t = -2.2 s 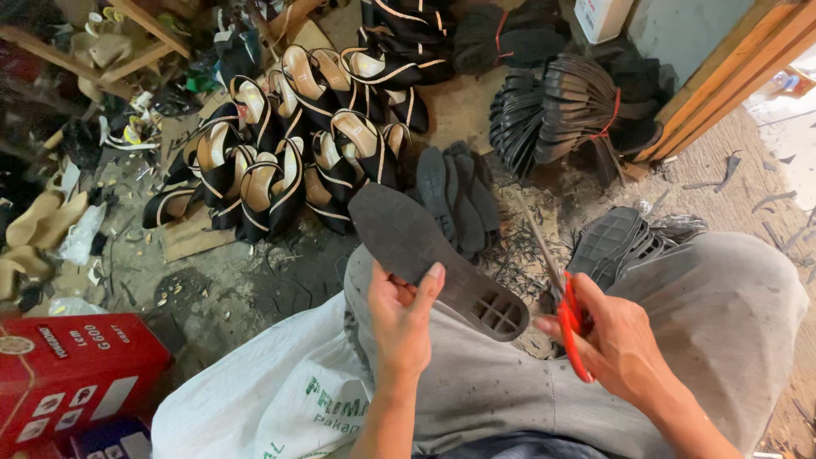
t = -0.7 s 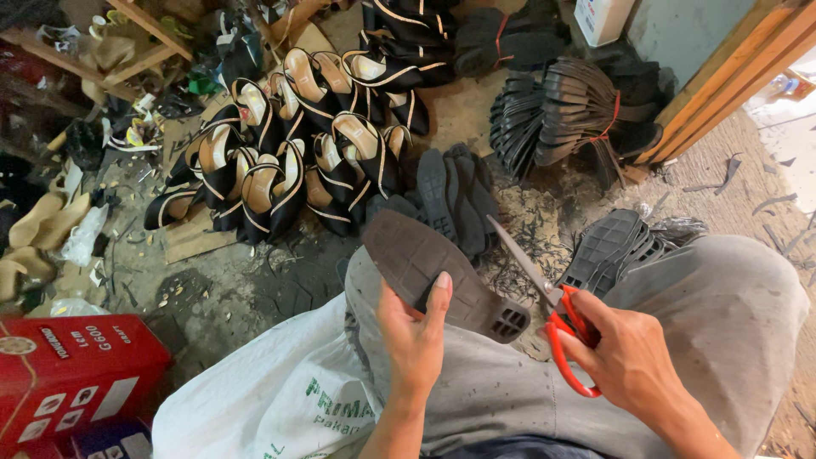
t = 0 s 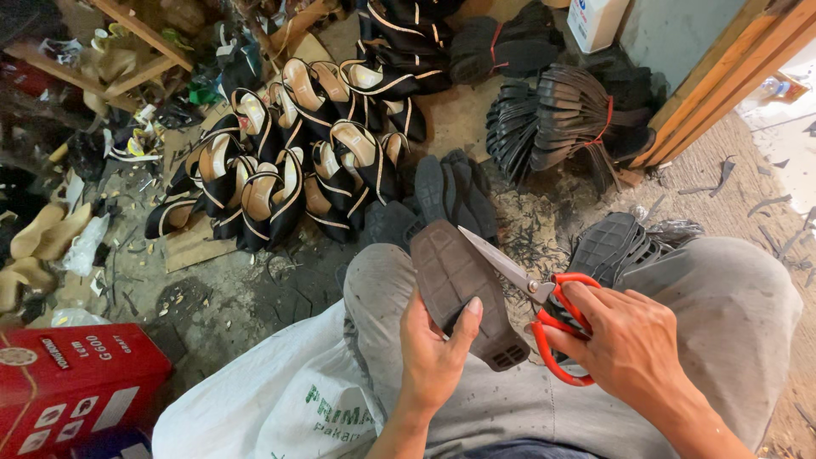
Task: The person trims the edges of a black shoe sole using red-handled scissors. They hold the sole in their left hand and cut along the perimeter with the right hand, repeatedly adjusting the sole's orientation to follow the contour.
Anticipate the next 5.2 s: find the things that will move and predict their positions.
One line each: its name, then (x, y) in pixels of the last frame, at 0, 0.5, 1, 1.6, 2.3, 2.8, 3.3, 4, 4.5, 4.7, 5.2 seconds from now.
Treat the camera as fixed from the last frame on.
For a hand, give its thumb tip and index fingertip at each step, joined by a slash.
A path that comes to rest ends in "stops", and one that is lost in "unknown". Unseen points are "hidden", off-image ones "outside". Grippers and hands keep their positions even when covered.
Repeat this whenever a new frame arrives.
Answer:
red-handled scissors: (541, 293) (647, 254) (796, 296) (763, 285) (550, 309) (551, 306) (546, 314) (556, 313) (542, 305) (545, 302) (555, 297)
black rubber shoe sole: (465, 293) (438, 226) (429, 203) stops
black rubber shoe sole: (602, 251) (602, 251) (599, 252) (587, 216) (439, 292) (463, 298) (460, 301) (456, 299) (470, 308) (474, 311) (472, 322)
left hand: (477, 304)/(466, 285) (426, 192)/(389, 160) (610, 264)/(574, 243) (617, 230)/(601, 229) (435, 282)/(431, 274) (463, 290)/(458, 283) (454, 293)/(448, 280) (449, 293)/(449, 279) (469, 302)/(463, 292) (476, 307)/(472, 289) (472, 317)/(474, 277)
right hand: (536, 331)/(567, 294) (629, 285)/(643, 267) (759, 310)/(745, 297) (732, 297)/(730, 282) (549, 346)/(572, 297) (551, 346)/(583, 302) (547, 359)/(575, 314) (557, 354)/(580, 313) (541, 348)/(574, 307) (549, 347)/(578, 301) (559, 342)/(588, 292)

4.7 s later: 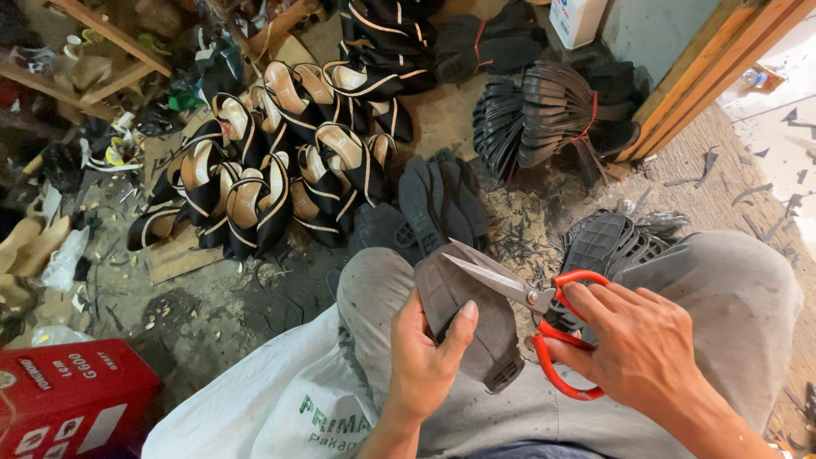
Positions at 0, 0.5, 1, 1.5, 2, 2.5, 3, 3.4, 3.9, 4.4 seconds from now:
red-handled scissors: (538, 300) (548, 294) (562, 303) (558, 311) (573, 284) (538, 314) (540, 313) (543, 307) (567, 298) (533, 297)
black rubber shoe sole: (468, 315) (465, 326) (452, 349) (443, 365) (455, 349) (466, 317) (462, 313) (462, 306) (423, 264) (408, 278)
left hand: (470, 309)/(465, 290) (466, 318)/(467, 278) (458, 346)/(480, 299) (453, 358)/(478, 312) (460, 336)/(475, 299) (465, 306)/(462, 286) (461, 301)/(453, 265) (459, 289)/(459, 296) (447, 284)/(425, 248) (447, 291)/(393, 246)
right hand: (544, 345)/(571, 297) (554, 339)/(581, 288) (581, 345)/(601, 292) (589, 351)/(598, 300) (589, 336)/(608, 288) (541, 357)/(567, 318) (541, 356)/(572, 317) (550, 347)/(573, 307) (558, 331)/(589, 322) (528, 338)/(562, 298)

